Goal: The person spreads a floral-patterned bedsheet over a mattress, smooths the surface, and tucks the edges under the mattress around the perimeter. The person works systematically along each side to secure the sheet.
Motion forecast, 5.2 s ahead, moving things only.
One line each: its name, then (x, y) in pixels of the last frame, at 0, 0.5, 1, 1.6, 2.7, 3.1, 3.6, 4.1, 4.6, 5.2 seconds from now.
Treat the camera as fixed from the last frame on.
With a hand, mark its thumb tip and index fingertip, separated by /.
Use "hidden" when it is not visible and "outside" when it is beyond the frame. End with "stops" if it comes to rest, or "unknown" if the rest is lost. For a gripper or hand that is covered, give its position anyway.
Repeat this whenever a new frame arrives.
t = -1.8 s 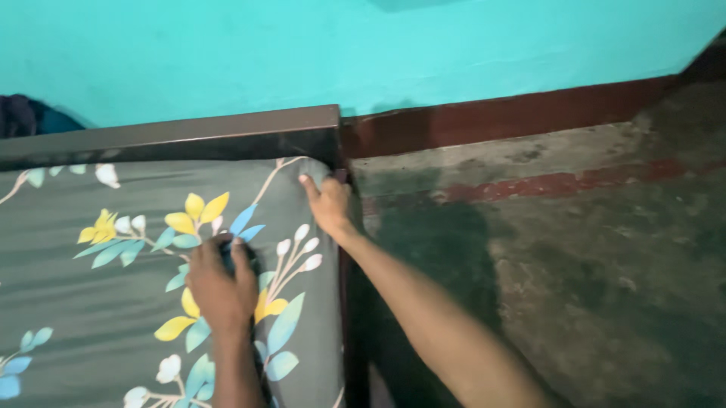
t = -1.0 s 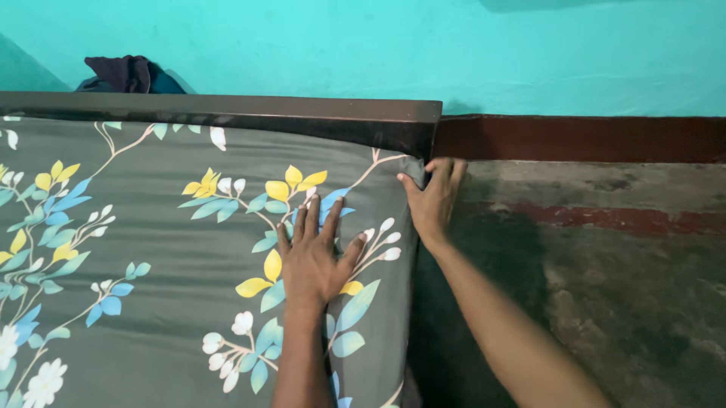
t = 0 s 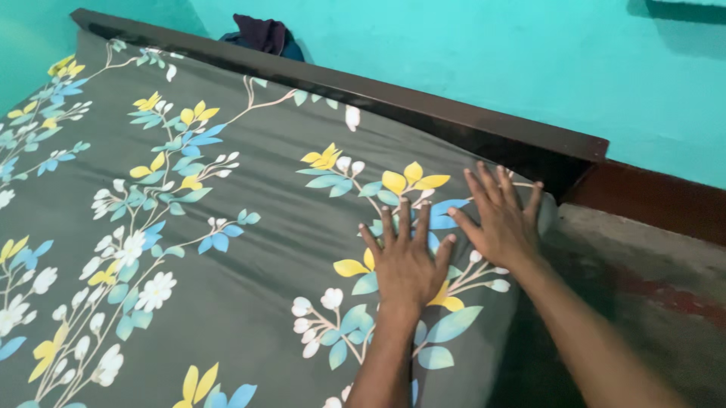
grey floral bedsheet: (227, 244) (223, 228) (237, 216) (227, 249) (207, 228) (205, 227) (218, 218) (218, 233) (222, 225) (224, 208)
left hand: (452, 238)/(421, 201) (444, 241)/(416, 203) (444, 239)/(418, 204) (463, 238)/(435, 204) (414, 226)/(408, 214) (388, 221)/(388, 210) (405, 222)/(404, 213) (392, 181)/(388, 171) (373, 164)/(373, 147) (394, 133)/(389, 120)
right hand: (452, 215)/(470, 170) (483, 206)/(506, 179) (486, 205)/(508, 181) (503, 210)/(526, 185) (424, 212)/(413, 196) (387, 195)/(389, 157) (420, 176)/(436, 143) (419, 162)/(438, 148) (425, 183)/(432, 156) (440, 158)/(452, 143)

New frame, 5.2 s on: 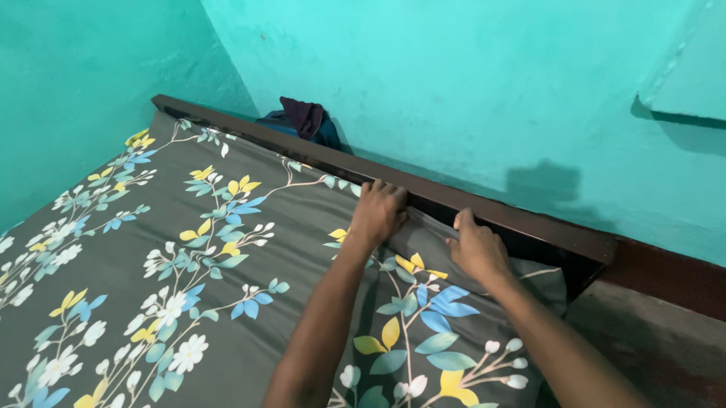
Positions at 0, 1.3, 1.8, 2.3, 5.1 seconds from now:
grey floral bedsheet: (244, 283) (253, 289) (254, 291) (258, 307) outside
left hand: (407, 216)/(402, 204) (433, 236)/(386, 205) (475, 270)/(412, 237) (430, 287)/(416, 248) outside
right hand: (451, 241)/(463, 227) (543, 304)/(582, 300) (566, 310)/(562, 321) (452, 325)/(446, 282) unknown

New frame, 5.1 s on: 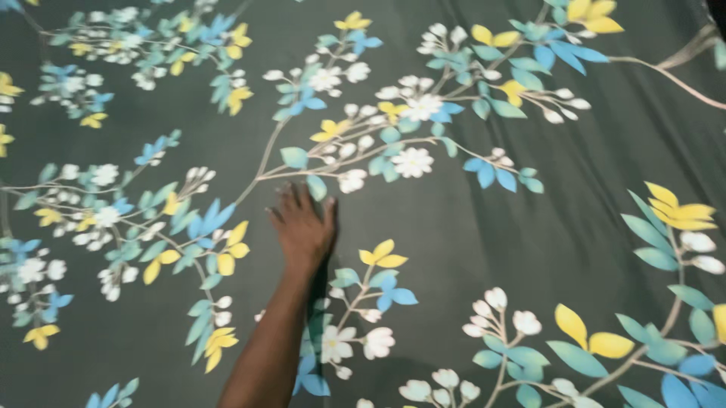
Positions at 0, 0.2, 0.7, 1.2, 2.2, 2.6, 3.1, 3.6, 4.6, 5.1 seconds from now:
grey floral bedsheet: (363, 204) (335, 196) (338, 194) (369, 195) (364, 180) (386, 154) (415, 131) (413, 146) (358, 154) (330, 144)
left hand: (334, 200)/(303, 183) (326, 205)/(300, 189) (325, 196)/(307, 180) (325, 195)/(308, 177) (337, 192)/(319, 175) (341, 187)/(324, 170) (383, 149)/(351, 141) (643, 107)/(602, 73) (618, 102)/(602, 74) (337, 126)/(308, 113)

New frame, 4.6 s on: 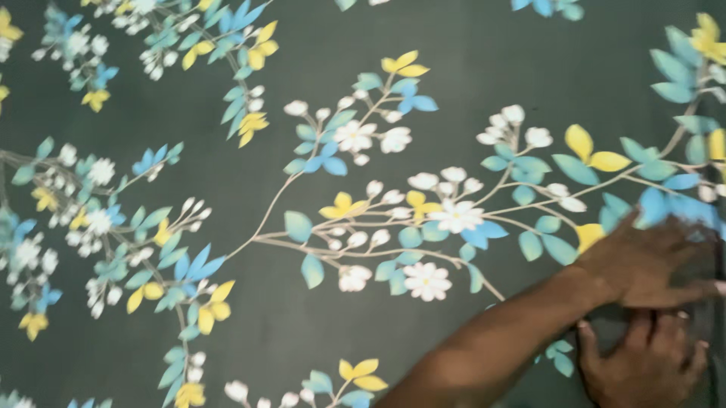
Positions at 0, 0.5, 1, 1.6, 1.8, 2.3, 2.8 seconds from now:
grey floral bedsheet: (363, 210) (330, 201) (298, 208) (424, 228) (444, 242) (445, 248) (446, 248)
left hand: (707, 295)/(705, 235) (339, 191)/(307, 164) (553, 306)/(562, 277) (565, 291)/(573, 254) (565, 292)/(573, 255) (567, 300)/(575, 261) (565, 302)/(579, 263)
right hand: (582, 324)/(648, 305) (587, 302)/(643, 281) (539, 270)/(586, 241) (578, 276)/(634, 253) (577, 282)/(631, 258) outside outside

